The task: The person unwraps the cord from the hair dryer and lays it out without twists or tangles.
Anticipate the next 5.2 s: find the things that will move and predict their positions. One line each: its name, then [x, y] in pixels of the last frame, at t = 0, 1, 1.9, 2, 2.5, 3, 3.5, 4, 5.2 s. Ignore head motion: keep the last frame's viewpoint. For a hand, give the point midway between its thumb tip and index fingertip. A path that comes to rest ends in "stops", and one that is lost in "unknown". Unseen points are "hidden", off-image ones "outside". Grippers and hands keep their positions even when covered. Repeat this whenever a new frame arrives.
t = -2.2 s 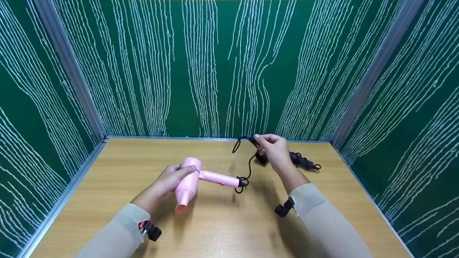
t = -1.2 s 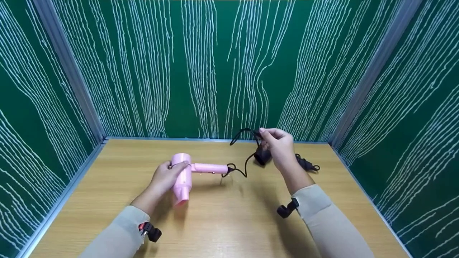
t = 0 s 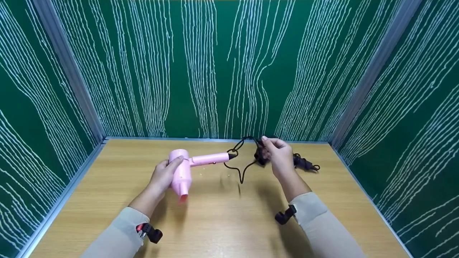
pink hair dryer with black cord: [184, 168] [168, 179] [127, 169] [126, 169] [121, 172] [114, 174] [110, 173] [103, 175] [108, 171]
left hand: [189, 158] [178, 164] [130, 157] [128, 157] [121, 161] [115, 162] [109, 163] [102, 164] [110, 166]
right hand: [272, 139] [291, 139] [318, 140] [321, 141] [335, 144] [347, 146] [361, 151] [366, 160] [351, 178]

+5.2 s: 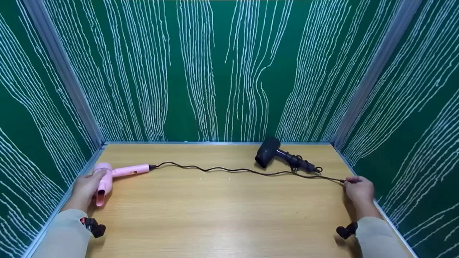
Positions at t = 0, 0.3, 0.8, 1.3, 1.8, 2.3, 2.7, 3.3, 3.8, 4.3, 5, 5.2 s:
left hand: [108, 172] [110, 175] [109, 175] [110, 176] [111, 178] [105, 174] [103, 170] [118, 162] [116, 170] [115, 169] [182, 162] [201, 162]
right hand: [355, 180] [353, 181] [352, 185] [347, 184] [343, 188] [349, 184] [348, 182] [344, 185] [348, 187] [346, 183] [331, 168] [326, 165]

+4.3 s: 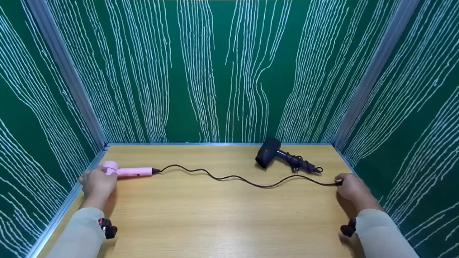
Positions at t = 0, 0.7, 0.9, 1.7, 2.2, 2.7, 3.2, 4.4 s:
pink hair dryer with black cord: [112, 173] [107, 184] stops
black hair dryer with black cord: [271, 153] [271, 153] [271, 153] [272, 154] [272, 154] [272, 153] [271, 153] [245, 151]
left hand: [117, 170] [183, 162] [202, 162] [250, 185] [261, 188] [274, 193] [267, 192] [229, 168]
right hand: [346, 183] [332, 168] [326, 164] [312, 161] [308, 160] [303, 160] [302, 160] [279, 153]

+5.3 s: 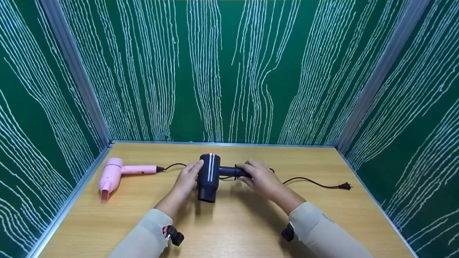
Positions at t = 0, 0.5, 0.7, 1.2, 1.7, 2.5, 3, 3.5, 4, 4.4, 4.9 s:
black hair dryer with black cord: [212, 174] [207, 182] [208, 183] [211, 185] [212, 185] [212, 187] [208, 183] [206, 178] [203, 174] [205, 173] [207, 178]
left hand: [210, 160] [215, 167] [216, 168] [220, 170] [223, 171] [222, 172] [216, 168] [214, 165] [207, 159] [209, 158] [215, 161]
right hand: [247, 172] [242, 176] [242, 176] [244, 174] [246, 175] [249, 156] [249, 158] [243, 165] [239, 176] [241, 181] [245, 180]

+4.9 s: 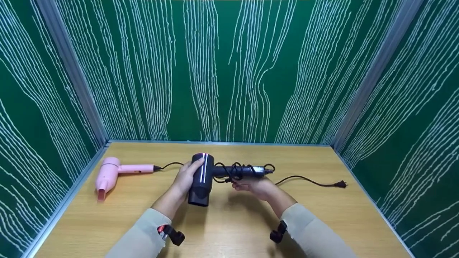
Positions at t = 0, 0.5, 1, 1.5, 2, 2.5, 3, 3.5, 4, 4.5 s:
black hair dryer with black cord: [204, 176] [206, 179] [205, 184] [205, 184] [202, 181] [199, 177] [197, 176] stops
left hand: [212, 159] [215, 162] [216, 166] [214, 167] [208, 166] [204, 163] [201, 162] [201, 159] stops
right hand: [242, 178] [248, 173] [253, 164] [256, 159] [255, 158] [252, 163] [248, 172] [247, 177] [249, 178] [251, 176]

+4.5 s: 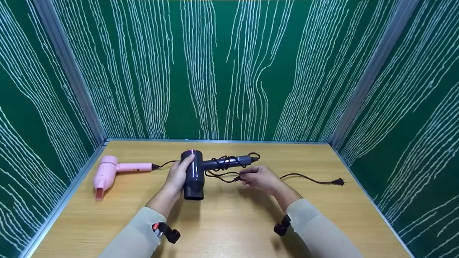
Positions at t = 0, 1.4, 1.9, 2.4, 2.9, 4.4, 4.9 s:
black hair dryer with black cord: [196, 171] [197, 181] [196, 182] [194, 182] [193, 179] [190, 172] [190, 169]
left hand: [201, 156] [207, 165] [206, 166] [202, 166] [199, 164] [193, 158] [193, 155]
right hand: [250, 174] [257, 160] [258, 154] [257, 149] [254, 147] [252, 158] [251, 162]

